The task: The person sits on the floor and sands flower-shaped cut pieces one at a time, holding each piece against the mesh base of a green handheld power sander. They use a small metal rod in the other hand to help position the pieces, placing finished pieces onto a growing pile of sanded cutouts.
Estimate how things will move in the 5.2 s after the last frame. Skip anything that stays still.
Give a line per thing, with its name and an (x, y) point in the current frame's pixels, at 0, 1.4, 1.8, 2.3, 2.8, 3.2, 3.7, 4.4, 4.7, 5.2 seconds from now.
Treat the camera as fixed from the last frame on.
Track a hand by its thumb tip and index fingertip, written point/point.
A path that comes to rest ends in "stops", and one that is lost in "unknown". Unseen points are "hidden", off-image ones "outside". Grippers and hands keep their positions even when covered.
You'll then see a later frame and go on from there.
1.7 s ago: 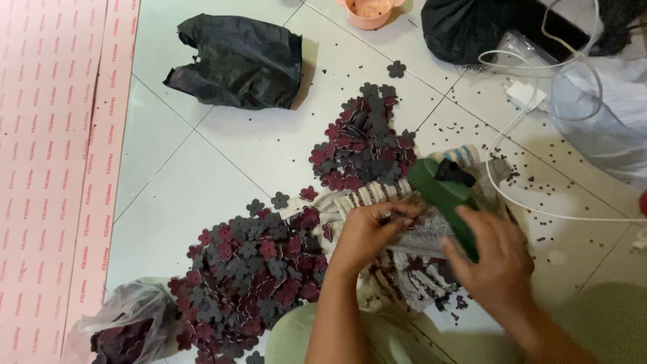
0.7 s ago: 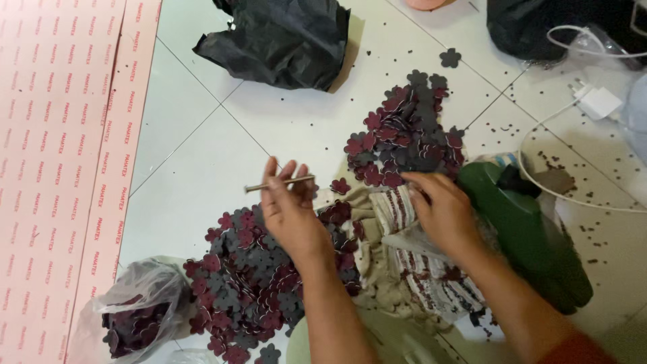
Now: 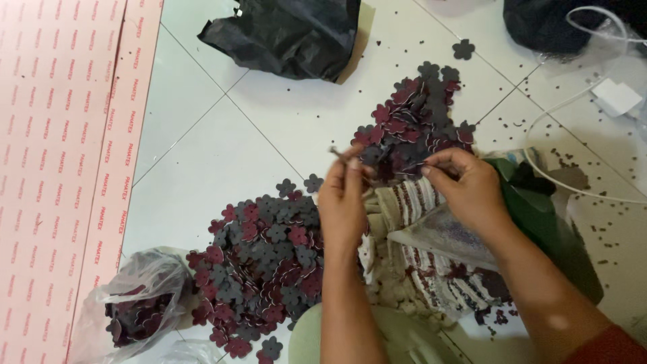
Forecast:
green plastic shoe-shaped tool: (536, 217) (536, 217) (536, 217) (536, 217) (524, 218) (522, 217) (518, 210) (517, 246) (514, 242) (510, 258)
small metal rod: (349, 160) (432, 195) (412, 176) (440, 196) (449, 204) (459, 212) hidden hidden hidden hidden
maroon flower cutout: hidden (459, 205) (472, 208) (465, 232) (465, 232) (465, 232) hidden hidden hidden hidden
left hand: (356, 162)/(362, 148) (440, 210)/(448, 192) (421, 193)/(422, 182) (451, 211)/(458, 198) (455, 221)/(460, 215) (462, 227)/(471, 223) (476, 239)/(491, 226) (468, 242)/(464, 240) (478, 240)/(472, 237) (480, 241)/(476, 235)
right hand: (426, 171)/(428, 165) (472, 209)/(470, 198) (478, 217)/(477, 205) (491, 250)/(494, 221) (541, 257)/(569, 222) (541, 257)/(567, 223) (512, 269)/(568, 211) (516, 312)/(574, 247) (509, 308)/(571, 249) (521, 323)/(584, 251)

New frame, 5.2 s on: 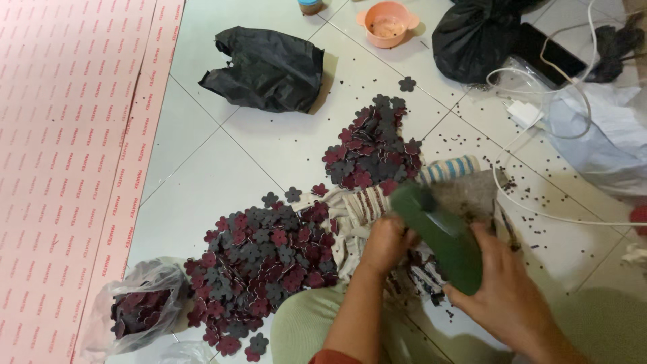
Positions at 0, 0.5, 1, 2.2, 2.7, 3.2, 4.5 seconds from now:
green plastic shoe-shaped tool: (440, 235) (599, 244) (469, 241) (469, 241) stops
small metal rod: hidden hidden hidden (367, 184) (409, 203) (380, 196) hidden
left hand: (424, 228)/(421, 224) (422, 227)/(424, 219) (415, 221)/(412, 225) (376, 193)/(362, 186) (411, 214)/(402, 208) (392, 198)/(391, 193) (406, 203)/(407, 187)
right hand: (453, 287)/(492, 224) (498, 293)/(528, 249) (464, 297)/(505, 244) (468, 292)/(507, 243) (466, 289)/(505, 241) stops

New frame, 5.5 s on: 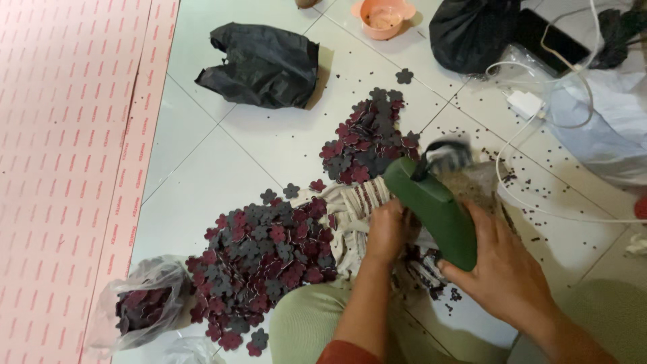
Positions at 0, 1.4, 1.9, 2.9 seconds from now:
green plastic shoe-shaped tool: (435, 210) (586, 202) (461, 198) (459, 179)
left hand: (412, 216)/(409, 210) (416, 204)/(418, 193) (406, 197)/(408, 189) (308, 156)/(311, 144)
right hand: (442, 266)/(472, 202) (491, 273)/(518, 227) (455, 248)/(500, 199) (431, 206)/(437, 189)

